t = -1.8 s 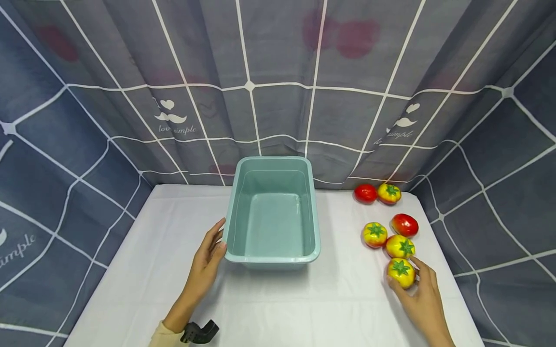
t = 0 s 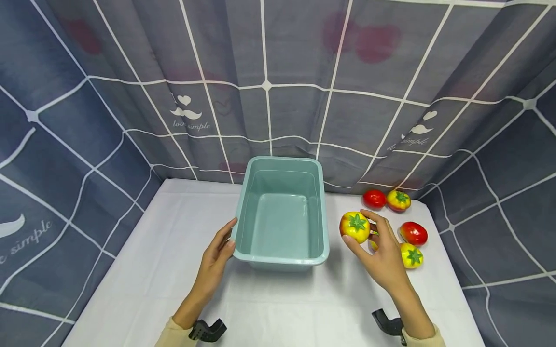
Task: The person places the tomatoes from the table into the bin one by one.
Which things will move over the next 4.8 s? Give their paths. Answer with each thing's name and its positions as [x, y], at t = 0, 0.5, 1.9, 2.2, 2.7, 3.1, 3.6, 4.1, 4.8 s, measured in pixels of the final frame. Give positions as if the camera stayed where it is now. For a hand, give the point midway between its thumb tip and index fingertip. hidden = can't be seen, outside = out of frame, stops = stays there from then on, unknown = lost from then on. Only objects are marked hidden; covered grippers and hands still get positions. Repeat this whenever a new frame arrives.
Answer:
red and yellow tomato: [354, 227] [320, 216] [283, 206] [265, 246] stops
red and yellow tomato: [374, 242] [374, 242] [374, 242] [374, 242] [374, 242] [374, 242] [374, 242] [385, 239] [383, 240]
right hand: [353, 226] [318, 216] [280, 210] [282, 210] [301, 205] [337, 209] [376, 222] [381, 231] [379, 239]

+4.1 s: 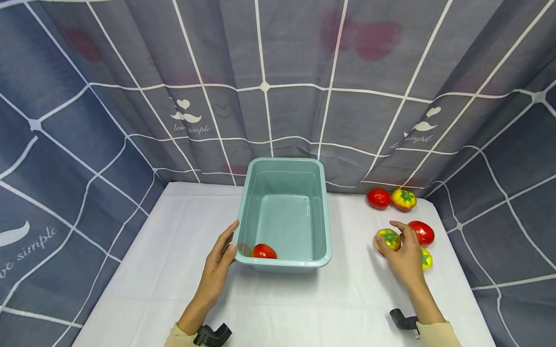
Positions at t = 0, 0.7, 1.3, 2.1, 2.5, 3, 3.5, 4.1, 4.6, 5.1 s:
red and yellow tomato: [387, 241] [386, 241] [381, 238] [367, 223] [358, 212] [344, 201] [321, 198] [300, 202] [293, 205] [264, 226]
right hand: [386, 231] [384, 239] [380, 235] [367, 219] [357, 209] [342, 200] [318, 198] [293, 204] [286, 207] [289, 207]

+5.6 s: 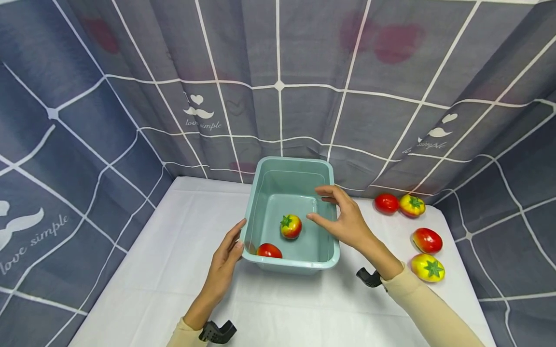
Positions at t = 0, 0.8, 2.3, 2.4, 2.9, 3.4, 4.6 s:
red and yellow tomato: [427, 268] [427, 268] [429, 265] [429, 265] [429, 263] [416, 252] [366, 219]
right hand: [311, 205] [362, 218] [432, 265] [432, 265] [432, 262] [418, 250] [364, 219]

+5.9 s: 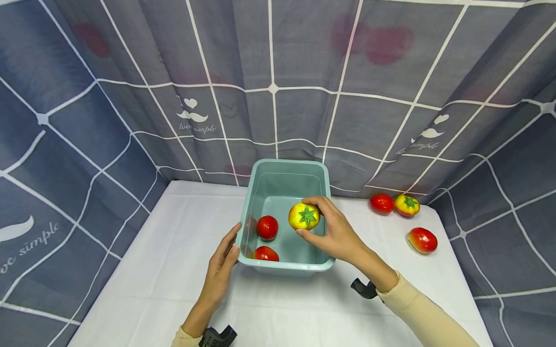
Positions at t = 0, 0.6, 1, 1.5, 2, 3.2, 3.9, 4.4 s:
red and yellow tomato: [304, 217] [299, 214] [296, 235] stops
right hand: [298, 218] [292, 217] [293, 216] [305, 214] [339, 210] [429, 229] stops

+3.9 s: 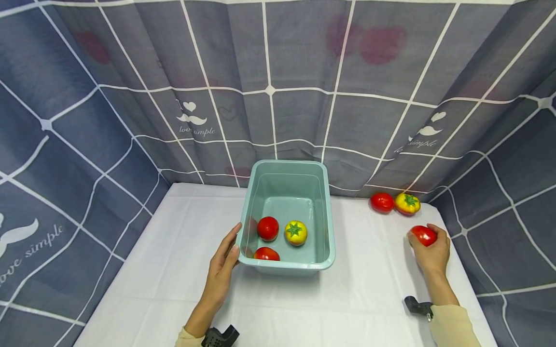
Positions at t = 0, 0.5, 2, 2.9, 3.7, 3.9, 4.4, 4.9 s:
red and yellow tomato: [423, 236] [423, 236] [365, 202] [313, 192] [298, 210] stops
right hand: [425, 232] [426, 231] [365, 197] [311, 191] [316, 194] [322, 194] [353, 194] [379, 195]

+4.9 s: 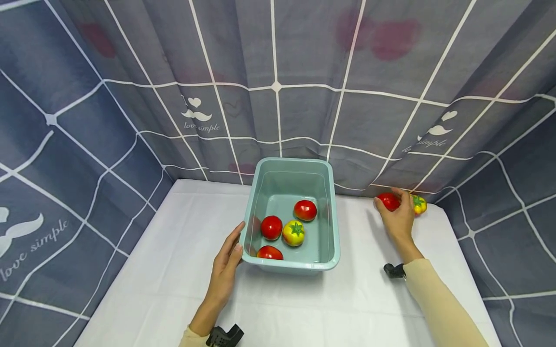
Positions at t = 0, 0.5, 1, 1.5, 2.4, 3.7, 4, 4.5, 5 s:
red and yellow tomato: [387, 201] [385, 201] [386, 201] [385, 201] [362, 191] [308, 188] [301, 192] [297, 197] [280, 205]
right hand: [385, 195] [386, 199] [387, 199] [386, 199] [363, 190] [304, 188] [297, 193] stops

